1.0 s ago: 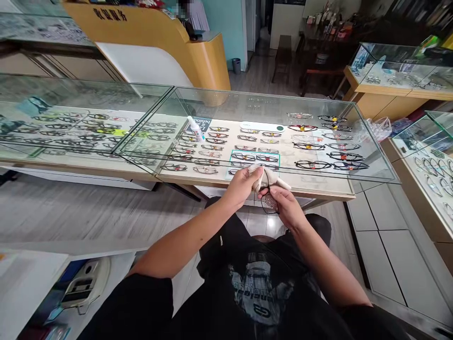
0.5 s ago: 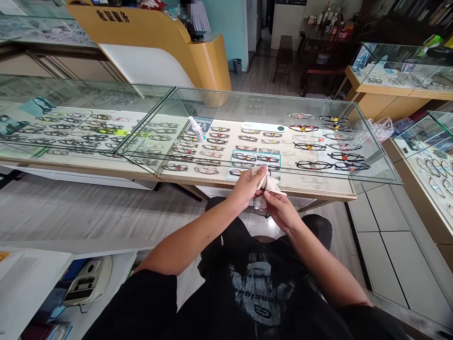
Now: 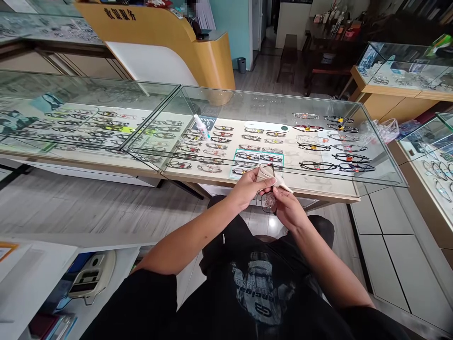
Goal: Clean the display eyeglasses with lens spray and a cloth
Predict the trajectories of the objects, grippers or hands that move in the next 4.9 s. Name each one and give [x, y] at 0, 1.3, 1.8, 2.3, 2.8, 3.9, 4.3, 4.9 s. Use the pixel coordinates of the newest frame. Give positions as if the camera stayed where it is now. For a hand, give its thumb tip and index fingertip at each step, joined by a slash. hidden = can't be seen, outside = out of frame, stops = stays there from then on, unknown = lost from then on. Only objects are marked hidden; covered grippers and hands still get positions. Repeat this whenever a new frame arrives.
dark rectangular eyeglasses with red tag: [270, 187] [277, 189] [275, 191] [278, 188] [274, 191] [279, 188] [276, 190] [286, 179]
beige cleaning cloth: [271, 178] [273, 178] [281, 181] [277, 178] [275, 178] [277, 176] [278, 179] [278, 195]
left hand: [281, 183]/[271, 179] [280, 177]/[274, 176] [288, 180]/[276, 182] [281, 172]/[276, 175] [286, 168]/[276, 176] [287, 175]/[277, 170] [284, 164]/[278, 175] [276, 186]/[271, 200]
right hand: [273, 187]/[265, 192] [280, 190]/[274, 193] [278, 190]/[271, 195] [282, 187]/[275, 191] [277, 189]/[269, 193] [284, 187]/[278, 191] [279, 188]/[272, 193] [291, 178]/[284, 179]

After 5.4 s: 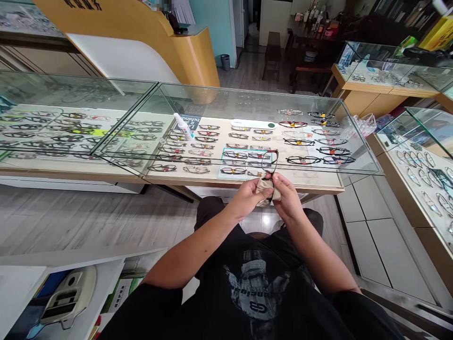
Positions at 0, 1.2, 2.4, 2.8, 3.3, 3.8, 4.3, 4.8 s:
dark rectangular eyeglasses with red tag: [270, 174] [270, 172] [273, 174] [273, 173] [276, 172] [279, 173] [277, 175] [281, 173]
left hand: [278, 192]/[270, 189] [272, 182]/[271, 180] [276, 185]/[269, 192] [268, 175]/[272, 180] [282, 195]/[278, 185] [280, 189]/[281, 187] [274, 180]/[275, 190] [282, 200]/[280, 186]
right hand: [274, 175]/[269, 177] [273, 175]/[268, 176] [276, 175]/[270, 178] [275, 177]/[270, 183] [279, 173]/[274, 177] [283, 174]/[280, 177] [280, 178]/[276, 183] [284, 175]/[280, 179]

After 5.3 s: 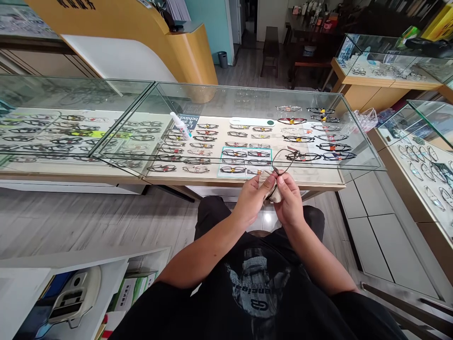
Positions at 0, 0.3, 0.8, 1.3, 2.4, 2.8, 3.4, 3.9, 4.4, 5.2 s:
dark rectangular eyeglasses with red tag: [279, 174] [282, 173] [282, 170] [275, 172] [287, 165] [293, 154] [271, 177] [263, 163] hidden hidden
beige cleaning cloth: [270, 188] [273, 190] [270, 184] [265, 187] [262, 173] [209, 144] [205, 145] [200, 147] stops
left hand: [275, 176]/[277, 179] [276, 179]/[279, 184] [276, 187]/[276, 179] [275, 177]/[273, 183] [255, 161]/[261, 163] [201, 125]/[198, 126] [255, 188]/[253, 140] [249, 179]/[240, 148] unknown
right hand: [279, 178]/[277, 183] [284, 175]/[282, 178] [285, 173]/[281, 176] [276, 177]/[274, 181] [294, 160]/[286, 166] [303, 152]/[296, 163] [280, 183]/[274, 182] [282, 188]/[280, 156] unknown

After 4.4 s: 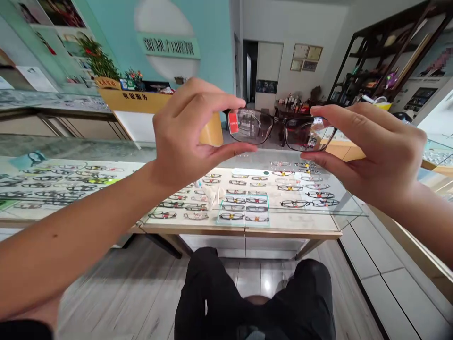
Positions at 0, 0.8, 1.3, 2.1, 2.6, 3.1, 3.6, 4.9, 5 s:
dark rectangular eyeglasses with red tag: [279, 127] hidden hidden [304, 93] [269, 206] [271, 220] [273, 219] [289, 188] [290, 189]
left hand: [250, 161]/[239, 106] [267, 120]/outside [266, 98]/outside [262, 134]/[249, 77] [256, 215]/[250, 196] [251, 228]/[255, 214] [259, 233]/[269, 234] [262, 223]/[268, 228] [258, 223]/[263, 226]

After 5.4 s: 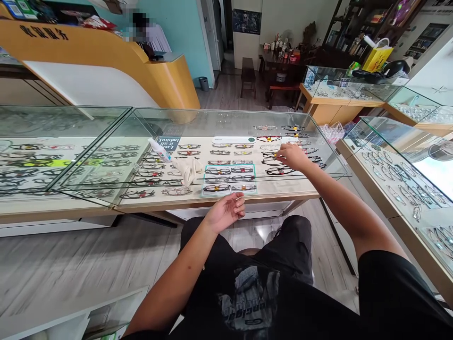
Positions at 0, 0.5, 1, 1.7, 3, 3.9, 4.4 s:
round black eyeglasses with yellow tag: [269, 139] [269, 139] [269, 144] [237, 178] [253, 193] [253, 190] [264, 181]
left hand: [237, 195]/[242, 195] [255, 177]/[252, 179] [249, 174]/[248, 178] [242, 176]/[242, 182] [230, 188]/[230, 187] [246, 187]/[247, 193] [236, 188]/[239, 192]
right hand: [279, 158]/[277, 159] [278, 152]/[276, 151] [278, 146]/[277, 147] [249, 176]/[241, 176] [258, 196]/[261, 197] [262, 192]/[262, 193] [271, 182]/[271, 183]

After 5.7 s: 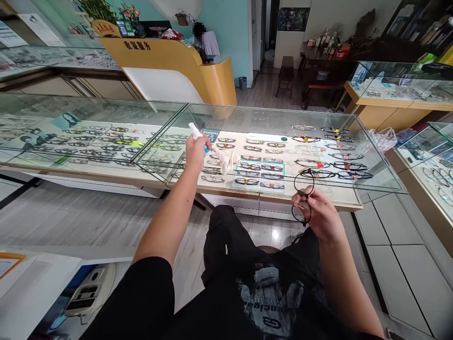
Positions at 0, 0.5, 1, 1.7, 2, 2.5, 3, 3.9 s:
small white lens spray bottle: [198, 137] [257, 182] [266, 188] [267, 196] [262, 185] [266, 187] [267, 200] [193, 146]
round black eyeglasses with yellow tag: [303, 196] [281, 194] [280, 197] [288, 190] [285, 196] [276, 203] [281, 194] [288, 194]
left hand: [205, 131]/[207, 140] [257, 169]/[256, 191] [275, 183]/[262, 196] [276, 197]/[263, 199] [273, 190]/[260, 182] [280, 195]/[265, 182] [281, 211]/[265, 192] [202, 145]/[196, 144]
right hand: [306, 197]/[305, 198] [284, 194]/[286, 199] [284, 196]/[284, 201] [292, 190]/[292, 196] [290, 195]/[290, 201] [282, 201]/[283, 209] [288, 193]/[285, 197] [293, 193]/[292, 196]

